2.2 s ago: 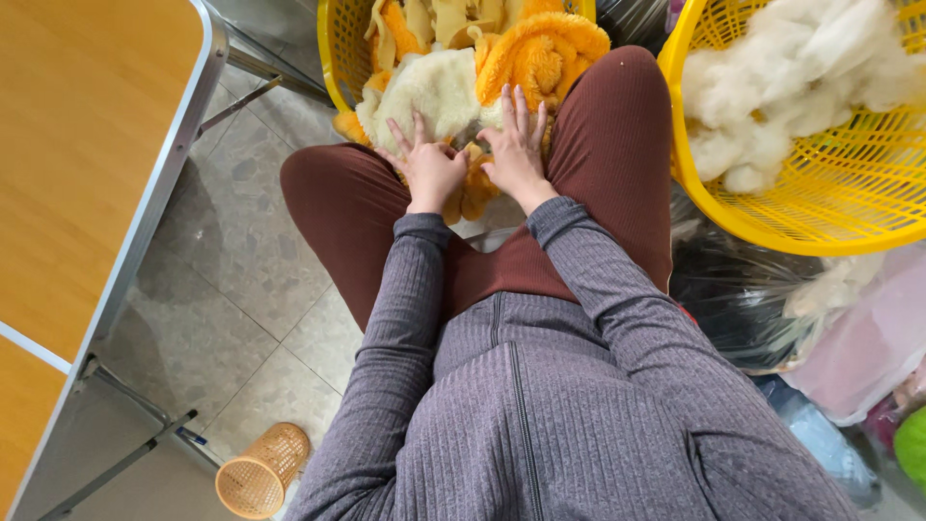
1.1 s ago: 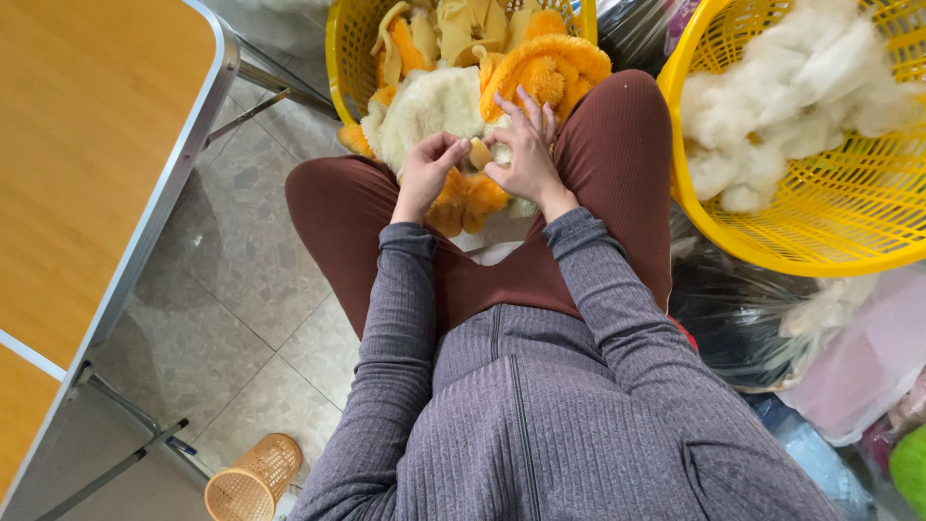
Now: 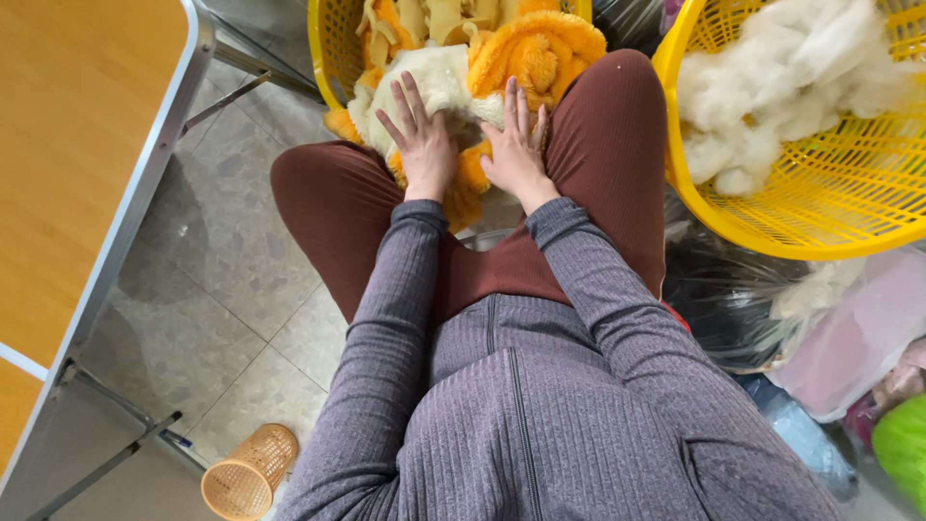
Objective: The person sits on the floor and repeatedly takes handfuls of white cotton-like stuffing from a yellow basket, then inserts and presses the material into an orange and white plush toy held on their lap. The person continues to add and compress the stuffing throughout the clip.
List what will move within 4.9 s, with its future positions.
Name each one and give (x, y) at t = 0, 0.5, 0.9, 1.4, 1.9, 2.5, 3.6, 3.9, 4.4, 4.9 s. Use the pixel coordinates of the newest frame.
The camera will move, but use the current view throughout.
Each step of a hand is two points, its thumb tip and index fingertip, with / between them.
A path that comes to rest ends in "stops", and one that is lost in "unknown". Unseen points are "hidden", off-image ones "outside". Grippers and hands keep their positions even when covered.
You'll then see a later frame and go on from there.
small white stuffing tuft: hidden hidden hidden hidden (469, 131) (462, 129) (859, 46) hidden hidden hidden
left hand: (437, 128)/(436, 126) (440, 115)/(441, 109) (454, 114)/(447, 116) (438, 119)/(434, 119) (452, 145)/(451, 147) (461, 155)/(456, 135) (441, 131)/(431, 114) (449, 137)/(451, 134) (446, 153)/(437, 130) (440, 114)/(434, 110)
right hand: (482, 158)/(479, 125) (486, 159)/(480, 128) (484, 163)/(480, 132) (485, 160)/(478, 129) (488, 148)/(486, 124) (463, 156)/(469, 120) (750, 66)/outside (507, 109)/(508, 86) (483, 154)/(478, 129) (485, 159)/(481, 134)

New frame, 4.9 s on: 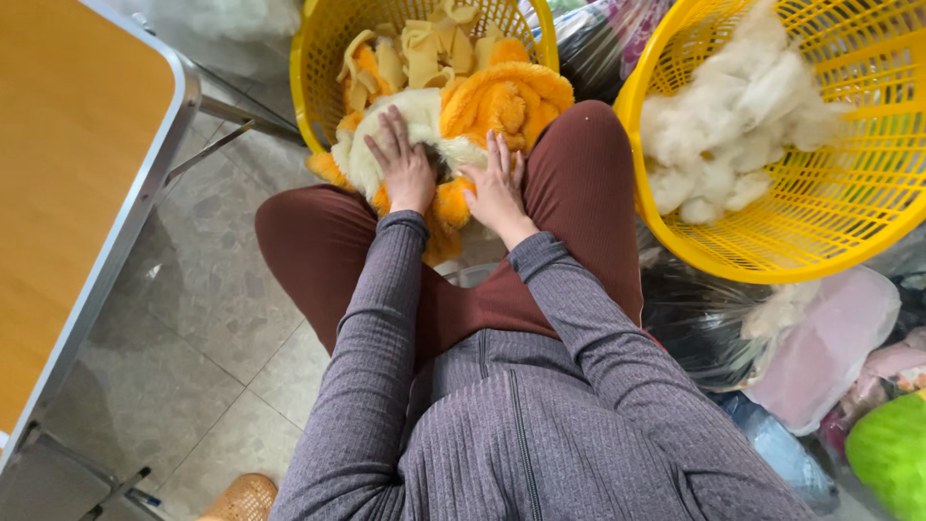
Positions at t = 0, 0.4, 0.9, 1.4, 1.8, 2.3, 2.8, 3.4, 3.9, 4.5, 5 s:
orange and white plush toy: (440, 142) (442, 143) (463, 177) (451, 180) (448, 174) (451, 168) (450, 172) stops
large white stuffing clump: hidden hidden (441, 175) (432, 172) (450, 178) (447, 180) (453, 190) (471, 155) (454, 161) stops
left hand: (421, 152)/(415, 148) (421, 170)/(413, 146) (434, 194)/(431, 160) (436, 195)/(407, 164) (438, 202)/(434, 175) (429, 198)/(427, 188) (444, 200)/(445, 201) (442, 180)/(426, 158) (443, 184)/(431, 188) (452, 193)/(433, 168) (442, 194)/(435, 183)
right hand: (465, 195)/(461, 171) (463, 192)/(461, 169) (477, 159)/(477, 145) (454, 185)/(449, 162) (474, 186)/(461, 172) (475, 192)/(466, 175) (458, 209)/(450, 171) (458, 174)/(487, 111) (456, 201)/(456, 142) (464, 167)/(463, 148) (455, 187)/(453, 140)

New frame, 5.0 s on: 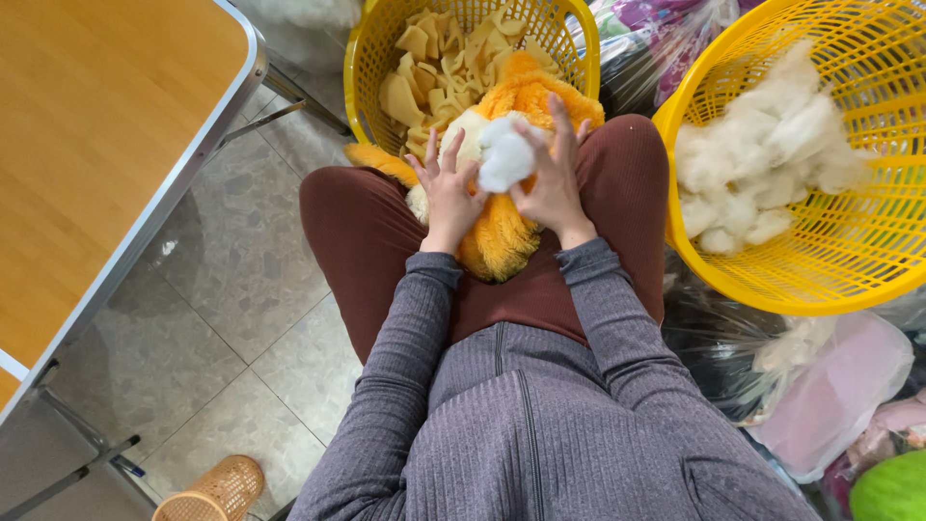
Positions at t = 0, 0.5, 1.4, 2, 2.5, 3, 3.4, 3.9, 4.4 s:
large white stuffing clump: (505, 155) (512, 154) (524, 127) (711, 12) (777, 134) (732, 134) stops
left hand: (488, 187)/(483, 175) (494, 192)/(477, 157) (499, 193)/(461, 134) (489, 199)/(455, 147) (488, 194)/(453, 140) (482, 189)/(475, 159) (480, 192)/(496, 179) (483, 197)/(474, 180) (502, 204)/(499, 189)
right hand: (505, 179)/(512, 132) (517, 165)/(514, 161) (550, 106)/(545, 86) (811, 44)/(863, 1) (739, 166)/(843, 146) (500, 176)/(501, 162) (512, 185)/(518, 184) (516, 198)/(517, 194) (517, 195)/(521, 190)

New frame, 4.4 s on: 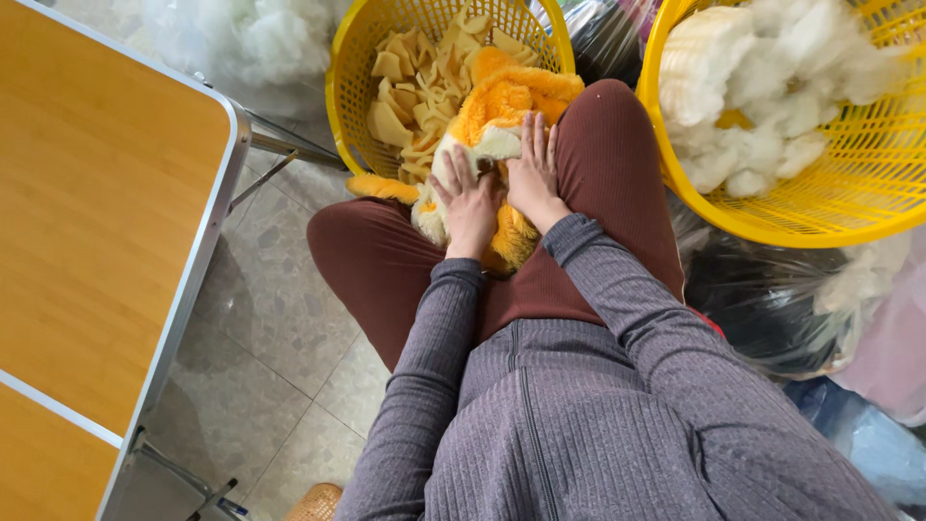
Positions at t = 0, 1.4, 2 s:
left hand: (498, 192)/(493, 178) (473, 192)/(445, 160) (459, 204)/(438, 168)
right hand: (513, 179)/(516, 173) (489, 205)/(491, 190) (490, 208)/(484, 191)

